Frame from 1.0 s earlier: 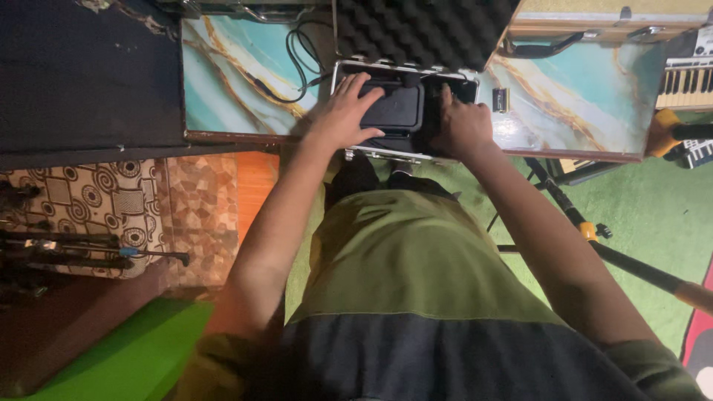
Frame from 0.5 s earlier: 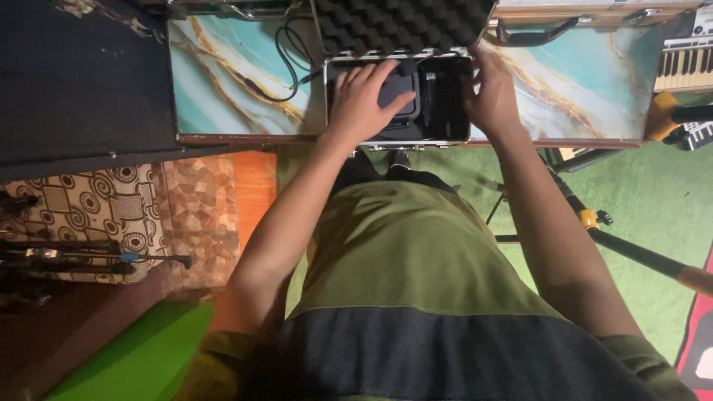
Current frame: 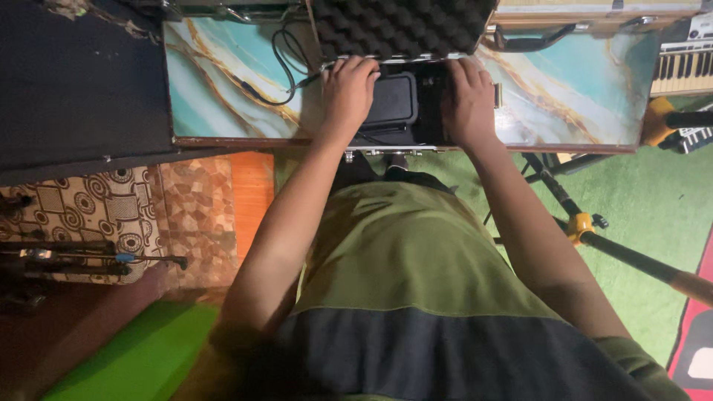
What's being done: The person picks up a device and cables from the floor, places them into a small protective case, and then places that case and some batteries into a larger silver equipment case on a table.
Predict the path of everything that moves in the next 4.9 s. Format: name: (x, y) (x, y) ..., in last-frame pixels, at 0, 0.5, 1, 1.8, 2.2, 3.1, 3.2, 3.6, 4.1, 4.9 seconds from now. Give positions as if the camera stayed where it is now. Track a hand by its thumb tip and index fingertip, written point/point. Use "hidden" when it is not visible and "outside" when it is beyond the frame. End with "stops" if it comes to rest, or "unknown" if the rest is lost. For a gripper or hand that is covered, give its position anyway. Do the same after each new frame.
left hand: (375, 73)/(374, 68) (379, 77)/(370, 80) (379, 68)/(367, 74) (386, 69)/(377, 67) (395, 92)/(378, 65) (338, 129)/(320, 97) (342, 131)/(324, 99) (400, 113)/(391, 81) (503, 97)/(518, 82) (493, 91)/(490, 93)
right hand: (446, 95)/(450, 58) (438, 97)/(436, 63) (436, 100)/(438, 66) (436, 96)/(431, 65) (434, 98)/(431, 72) (494, 118)/(511, 85) (502, 117)/(519, 85) (499, 101)/(515, 81) (514, 110)/(521, 101) (505, 114)/(506, 103)

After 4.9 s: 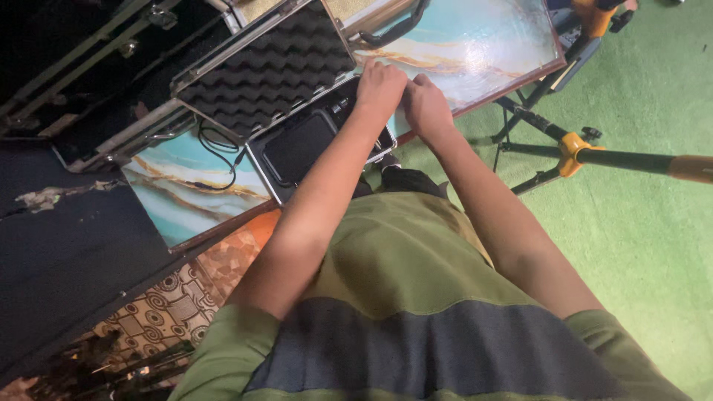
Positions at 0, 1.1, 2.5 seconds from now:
left hand: (394, 84)/(394, 86) (330, 169)/(323, 164) (247, 156)/(230, 139)
right hand: (409, 102)/(405, 92) (337, 167)/(331, 155) (317, 129)/(305, 93)

